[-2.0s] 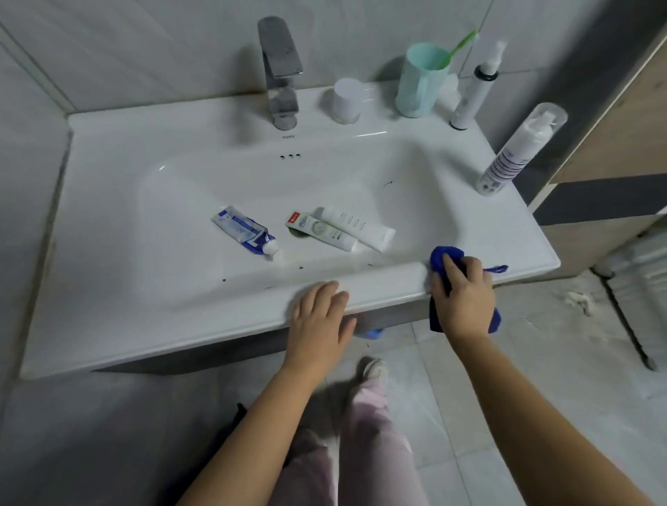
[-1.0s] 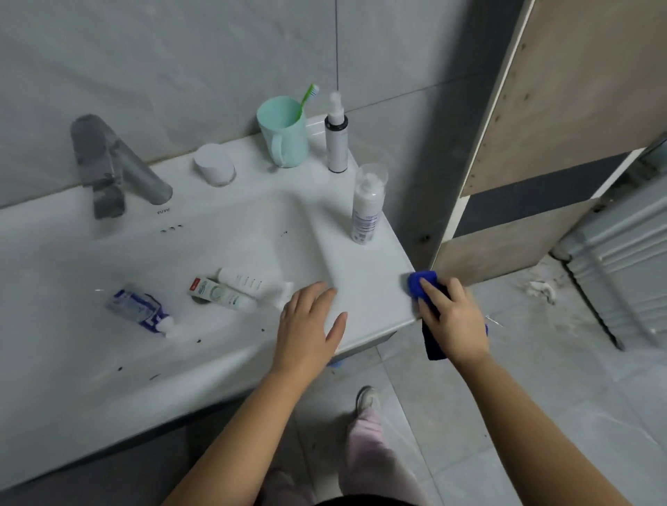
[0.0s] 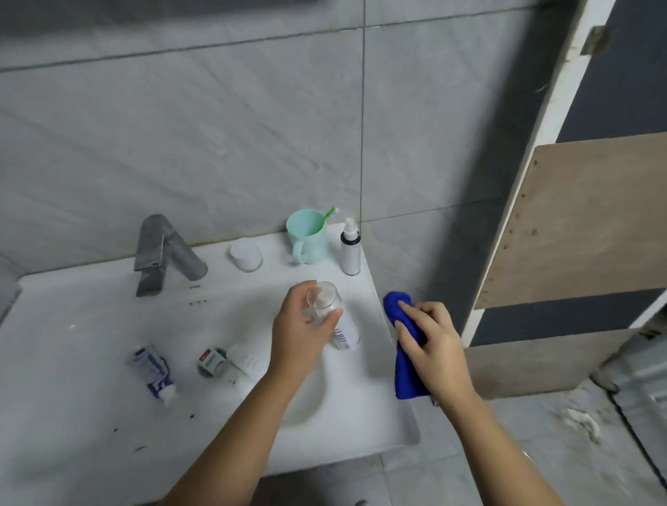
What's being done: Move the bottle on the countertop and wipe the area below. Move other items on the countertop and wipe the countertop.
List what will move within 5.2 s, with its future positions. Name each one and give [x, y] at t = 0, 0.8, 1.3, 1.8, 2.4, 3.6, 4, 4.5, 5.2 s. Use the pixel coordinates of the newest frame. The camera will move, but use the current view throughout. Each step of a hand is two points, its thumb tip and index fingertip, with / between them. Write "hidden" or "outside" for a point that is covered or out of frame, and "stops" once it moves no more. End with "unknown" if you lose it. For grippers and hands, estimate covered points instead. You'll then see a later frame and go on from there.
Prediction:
blue cleaning cloth: [406, 344] [99, 347] [44, 352] [37, 352] [194, 316] [395, 295] [327, 306] [158, 340] [95, 304]
large white bottle with clear cap: [333, 316] [20, 356] outside outside outside stops
small white spray bottle with black collar: [351, 249] [351, 249] [351, 249] [351, 249] [351, 249] [356, 239] [277, 282] [88, 330] [72, 278]
left hand: [338, 311]/[321, 285] outside outside outside [99, 291]/[104, 271] [354, 232]/[352, 228] [266, 260]/[255, 250] [56, 310]/[30, 299] [44, 260]/[28, 253]
right hand: [399, 325]/[400, 304] [72, 337]/[87, 319] [30, 339]/[31, 324] [26, 338]/[24, 323] [182, 299]/[188, 282] [389, 276]/[392, 260] [317, 290]/[318, 271] [135, 327]/[146, 316] [79, 290]/[88, 277]

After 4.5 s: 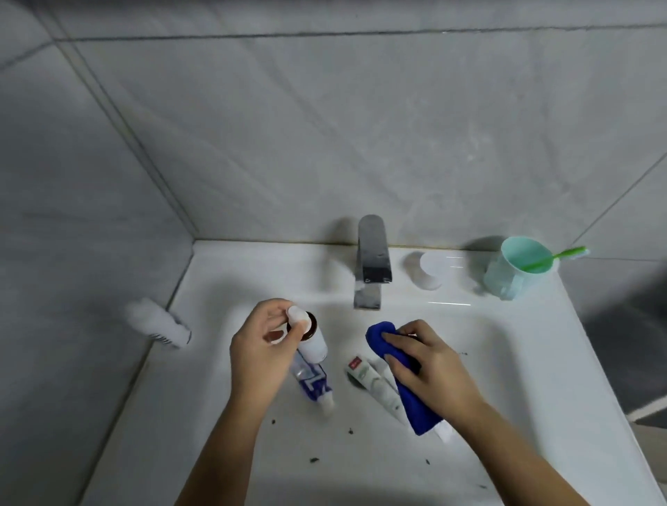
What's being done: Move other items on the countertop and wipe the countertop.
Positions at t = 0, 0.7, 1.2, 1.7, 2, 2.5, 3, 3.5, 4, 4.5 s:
blue cleaning cloth: [404, 378] [305, 304] [307, 321] [449, 387] [565, 386] [616, 363] [584, 353] [411, 344] [290, 381] [278, 381]
small white spray bottle with black collar: [308, 336] [259, 260] [255, 260] stops
mint green cup with toothbrush: [517, 267] [517, 267] [517, 267] [517, 267] [517, 267] [517, 264] [496, 247] [269, 292] [143, 396] [134, 400]
left hand: [303, 317]/[299, 307] [248, 240]/[241, 232] [244, 249]/[235, 234] [410, 304]/[408, 287] [503, 307]/[497, 294] [513, 287]/[508, 285] [497, 279]/[495, 280] [266, 337]/[263, 345] [144, 434]/[139, 446] [136, 440]/[117, 439]
right hand: [385, 358]/[377, 338] [292, 285]/[295, 271] [295, 301]/[297, 285] [434, 363]/[427, 338] [551, 361]/[550, 336] [603, 338]/[600, 318] [570, 328]/[567, 304] [392, 322]/[384, 295] [271, 366]/[260, 348] [259, 365]/[250, 348]

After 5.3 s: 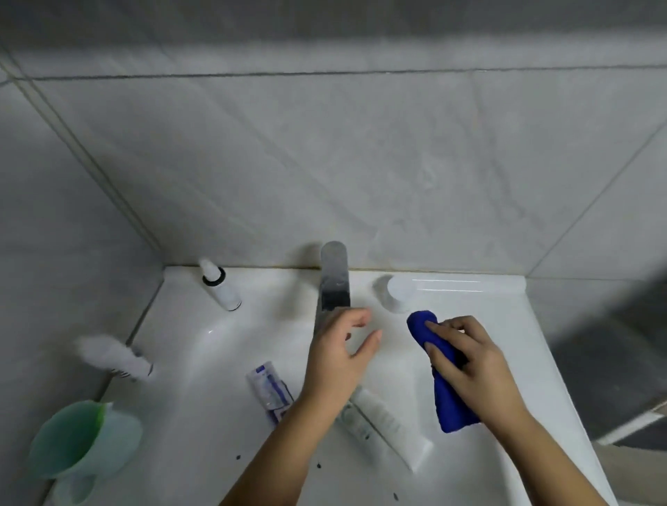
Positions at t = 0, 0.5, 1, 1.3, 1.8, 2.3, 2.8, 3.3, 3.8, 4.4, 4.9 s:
blue cleaning cloth: [444, 370] [506, 351] [504, 354] [464, 357] [371, 365] [380, 363] [401, 396] outside outside outside outside
small round white jar: [398, 293] [403, 292] [417, 300] [385, 325] [259, 306] [276, 295] [272, 293] [274, 299] stops
left hand: [381, 333]/[374, 316] [418, 304]/[396, 273] [438, 308]/[410, 280] [408, 349]/[378, 301] [273, 316]/[250, 291] [288, 307]/[270, 283] [284, 309]/[264, 280] [340, 484]/[336, 462] outside outside outside
right hand: [428, 348]/[424, 327] [494, 330]/[491, 313] [494, 332]/[491, 314] [454, 333]/[451, 314] [363, 338]/[362, 318] [375, 336]/[376, 318] [399, 368]/[401, 348] outside/[508, 500] outside outside/[593, 493] [533, 498]/[526, 469]

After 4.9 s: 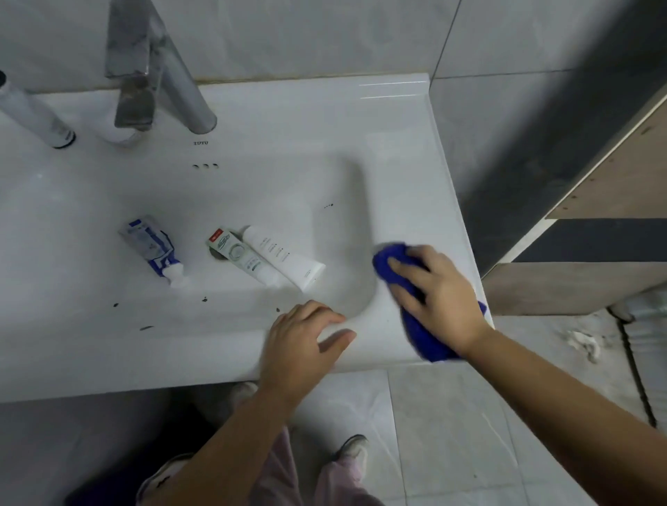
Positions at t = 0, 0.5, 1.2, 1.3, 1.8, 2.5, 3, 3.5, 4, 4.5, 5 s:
blue cleaning cloth: [411, 297] [407, 295] [402, 127] [382, 137] [379, 127] [370, 131] [286, 133] [246, 144] [263, 123] [289, 105] [406, 126]
left hand: [351, 330]/[342, 322] [347, 300]/[340, 291] [320, 147]/[315, 140] [320, 143]/[315, 137] [325, 137]/[316, 135] [311, 141]/[302, 138] [260, 170]/[251, 167] [231, 178]/[221, 174] [240, 164]/[232, 162] [264, 157]/[256, 150] [311, 140]/[304, 137]
right hand: [395, 277]/[395, 257] [386, 294]/[380, 273] [396, 107]/[402, 96] [373, 124]/[376, 113] [374, 112]/[377, 100] [362, 117]/[366, 101] [276, 129]/[270, 110] [224, 138]/[219, 136] [246, 113]/[242, 105] [272, 90]/[275, 78] [401, 105]/[407, 93]

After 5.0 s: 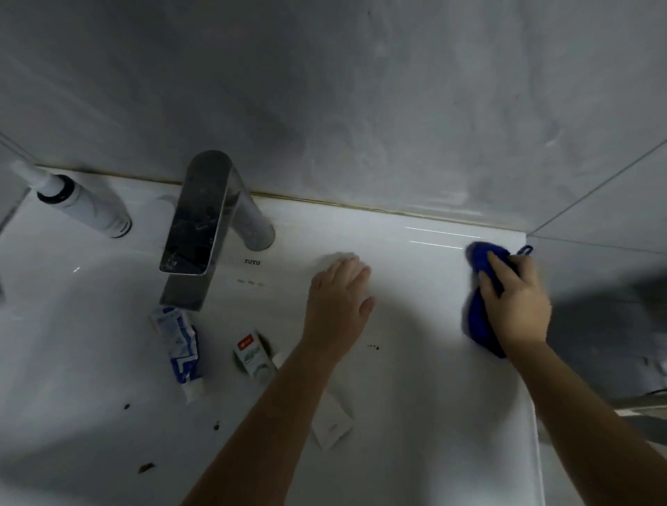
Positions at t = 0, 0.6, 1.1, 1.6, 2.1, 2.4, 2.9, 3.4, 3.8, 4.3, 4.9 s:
blue cleaning cloth: [486, 294] [479, 319] [490, 338] [356, 443] [364, 447] [367, 452] [429, 440] [568, 365] [586, 370] [574, 394] [375, 442]
plain white cleanser tube: [327, 417] [327, 417] [327, 417] [327, 417] [316, 407] [325, 409] [359, 358] [507, 256] [527, 265] [506, 272] [507, 271]
left hand: [371, 298]/[363, 279] [405, 314]/[391, 291] [363, 405]/[349, 376] [254, 421]/[251, 390] [309, 403]/[331, 373] [310, 402]/[332, 378] [338, 363]/[343, 345] [491, 273]/[495, 253] [511, 284]/[506, 264] [490, 294]/[473, 260] [283, 412]/[289, 379]
right hand: [485, 272]/[494, 254] [470, 297]/[471, 281] [485, 318]/[493, 301] [353, 415]/[360, 385] [371, 412]/[384, 387] [376, 417]/[390, 392] [437, 403]/[446, 377] [578, 329]/[589, 304] [594, 334]/[602, 309] [578, 357]/[585, 329] [374, 406]/[380, 379]

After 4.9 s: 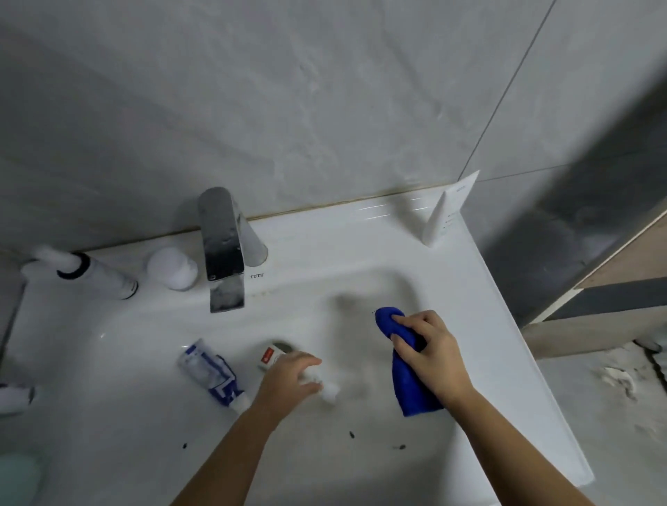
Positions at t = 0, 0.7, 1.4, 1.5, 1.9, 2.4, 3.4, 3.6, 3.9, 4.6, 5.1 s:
blue cleaning cloth: [405, 362] [421, 385] [570, 342] [581, 339] [573, 332] [448, 356] [341, 414] [342, 415] [362, 416] [584, 427] [631, 420]
pale green toothpaste tube with red logo: [300, 373] [297, 372] [459, 299] [461, 297] [465, 287] stops
squeezed blue toothpaste tube: [214, 376] [214, 376] [214, 376] [214, 376] [214, 376] [214, 376] [211, 375] [213, 375] [224, 381] [456, 357] [500, 353]
left hand: [326, 384]/[320, 361] [324, 378]/[332, 359] [483, 307]/[493, 290] [488, 306]/[495, 289] [490, 292]/[498, 269] [346, 351]/[337, 343] [242, 408]/[256, 370] [236, 399]/[252, 378] [256, 391]/[261, 367] [494, 375]/[498, 344] [546, 373]/[544, 351]
right hand: [394, 337]/[391, 317] [415, 354]/[415, 332] [568, 313]/[572, 293] [576, 310]/[581, 291] [565, 305]/[566, 285] [431, 333]/[426, 311] [331, 386]/[329, 364] [336, 386]/[335, 364] [358, 386]/[356, 363] [582, 392]/[588, 367] [628, 387]/[632, 366]

